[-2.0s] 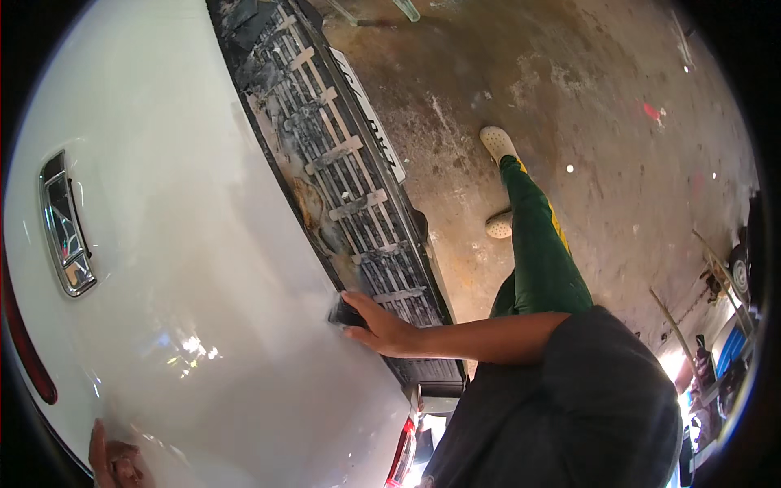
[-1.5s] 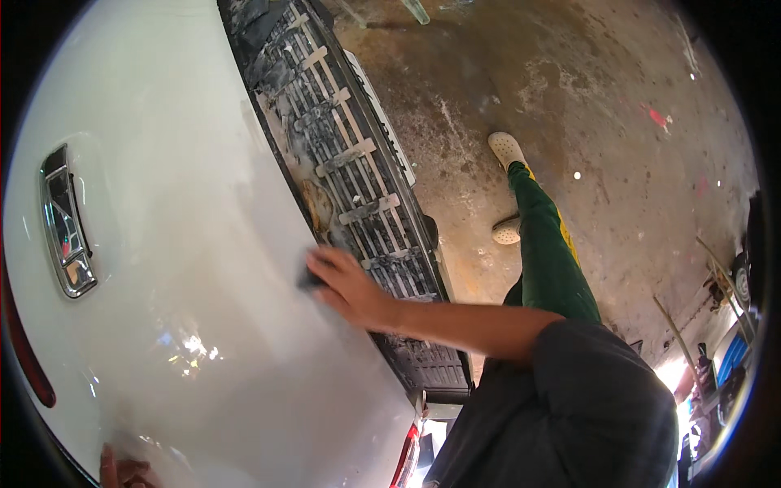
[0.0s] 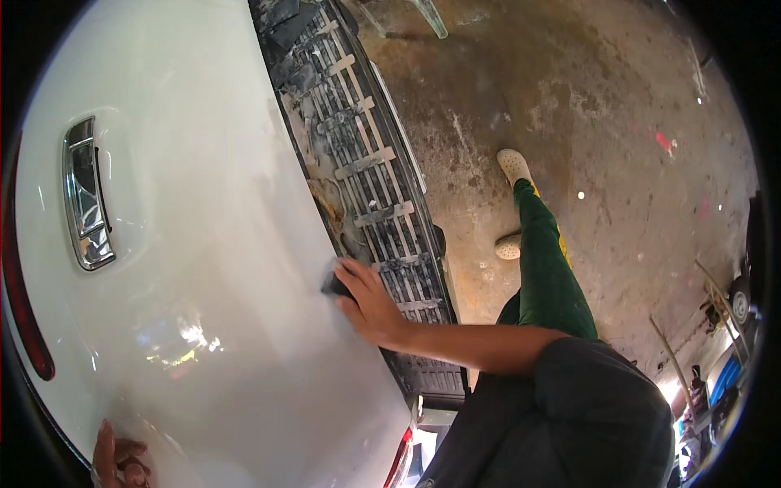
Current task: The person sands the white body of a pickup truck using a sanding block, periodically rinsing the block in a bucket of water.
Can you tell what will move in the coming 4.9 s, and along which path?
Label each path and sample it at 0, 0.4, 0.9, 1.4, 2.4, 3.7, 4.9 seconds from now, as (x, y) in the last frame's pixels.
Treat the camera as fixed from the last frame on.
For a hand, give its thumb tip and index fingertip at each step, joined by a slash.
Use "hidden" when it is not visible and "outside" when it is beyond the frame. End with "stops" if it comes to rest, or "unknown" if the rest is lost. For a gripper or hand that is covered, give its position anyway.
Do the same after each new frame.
black rectangular sanding block: (338, 283) (298, 134) (328, 253) (353, 301) (380, 318) (688, 197) (686, 181)
left hand: (129, 467)/(103, 418) (135, 457)/(107, 414) (181, 458)/(160, 422) (156, 471)/(132, 426) (194, 410)/(175, 380) (307, 200)/(286, 154) (365, 310)/(331, 269)
right hand: (336, 291)/(335, 259) (294, 140)/(298, 123) (309, 232)/(324, 217) (341, 289)/(349, 275) (391, 327)/(347, 287) (687, 184)/(682, 157) (686, 163)/(683, 134)

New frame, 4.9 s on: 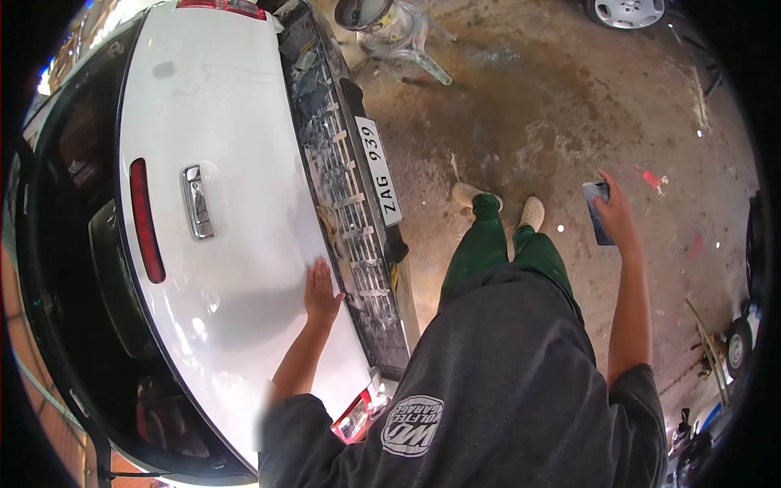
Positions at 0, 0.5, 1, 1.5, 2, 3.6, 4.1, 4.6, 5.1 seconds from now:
black rectangular sanding block: (600, 213) (597, 205) (498, 101) (401, 30) (369, 13) outside (436, 5) (475, 59) (501, 102)
dark grey sandpaper sheet: hidden hidden (499, 91) (403, 23) (364, 13) outside (435, 5) (469, 58) hidden
left hand: (345, 295)/(325, 265) (367, 303)/(348, 283) (474, 97)/(490, 99) (384, 27)/(386, 28) (353, 22)/(368, 23) outside (441, 22)/(447, 14) (495, 84)/(469, 68) (451, 177)/(427, 149)
right hand: (600, 198)/(601, 171) (599, 192)/(602, 176) (503, 69)/(498, 60) (400, 35)/(400, 28) (367, 10)/(372, 11) outside (425, 12)/outside (459, 34)/(461, 44) (490, 102)/(501, 87)

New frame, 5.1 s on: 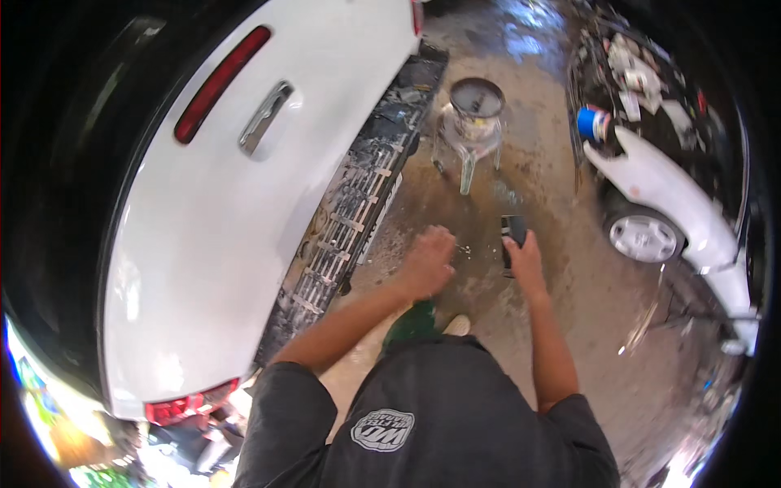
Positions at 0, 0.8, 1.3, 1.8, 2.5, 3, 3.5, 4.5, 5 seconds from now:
black rectangular sanding block: (512, 244) (520, 416) (545, 377) (523, 345) (297, 245) (303, 236) (318, 212) (315, 214) (302, 234)
left hand: (440, 266)/(441, 235) (293, 236)/(305, 206) (272, 296)/(277, 263) (285, 230)/(299, 204) (207, 227)/(224, 194) (171, 228)/(186, 207) (175, 219)/(182, 195) (164, 215)/(173, 193) (164, 217)/(172, 196)
right hand: (507, 240)/(520, 234) (520, 409)/(526, 412) (543, 369)/(549, 370) (521, 340)/(526, 339) (294, 241)/(301, 243) (302, 229)/(313, 228) (313, 210)/(324, 212) (316, 207)/(327, 207) (303, 227)/(313, 227)

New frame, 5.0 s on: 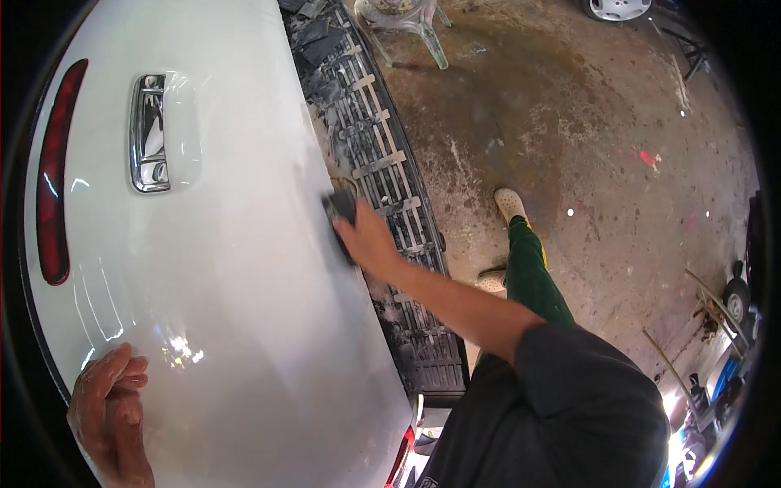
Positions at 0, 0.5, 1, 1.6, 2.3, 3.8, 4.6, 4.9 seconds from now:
black rectangular sanding block: (343, 224) (336, 228) (331, 215) (334, 246) (315, 235) (369, 204) (378, 273) (390, 308)
left hand: (125, 396)/(120, 348) (124, 397)/(122, 348) (128, 394)/(122, 346) (122, 384)/(115, 338) (130, 389)/(117, 342) (126, 382)/(121, 342) (115, 376)/(114, 339) (119, 371)/(112, 335)
right hand: (338, 216)/(348, 206) (332, 209)/(342, 197) (325, 202)/(338, 191) (331, 247)/(347, 242) (312, 213)/(327, 204) (349, 203)/(328, 160) (373, 282)/(338, 229) (385, 317)/(350, 267)

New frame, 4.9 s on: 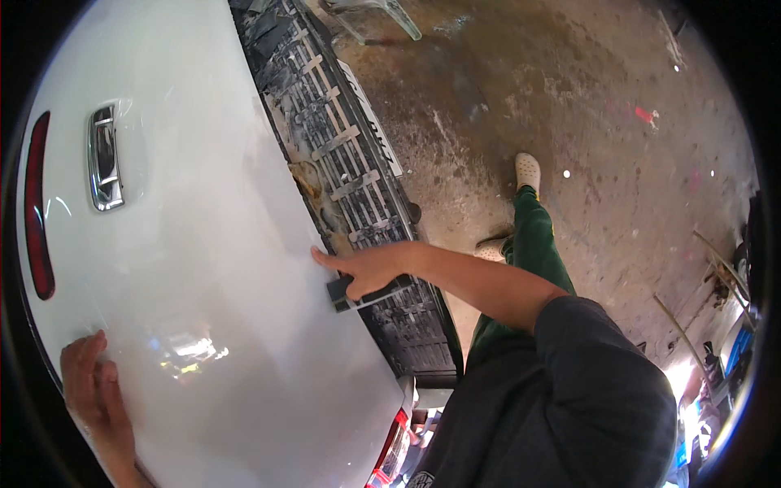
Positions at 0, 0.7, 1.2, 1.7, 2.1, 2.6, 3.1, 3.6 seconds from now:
black rectangular sanding block: (364, 288) (589, 173) (594, 168) (597, 161) (586, 143) (479, 211) (442, 271) (501, 321)
dark grey sandpaper sheet: hidden hidden hidden hidden hidden (481, 208) (521, 244) (506, 315)
left hand: (101, 364)/(95, 335) (278, 218)/(269, 175) (287, 230)/(275, 188) (323, 315)/(302, 265) (395, 369)/(372, 345) (483, 256)/(444, 234) (414, 307)/(427, 295) (479, 331)/(496, 317)
right hand: (357, 297)/(321, 250) (584, 165)/(579, 149) (593, 158)/(587, 147) (595, 152)/(589, 140) (582, 135)/(578, 131) (477, 194)/(478, 188) (513, 241)/(508, 211) (511, 342)/(506, 298)

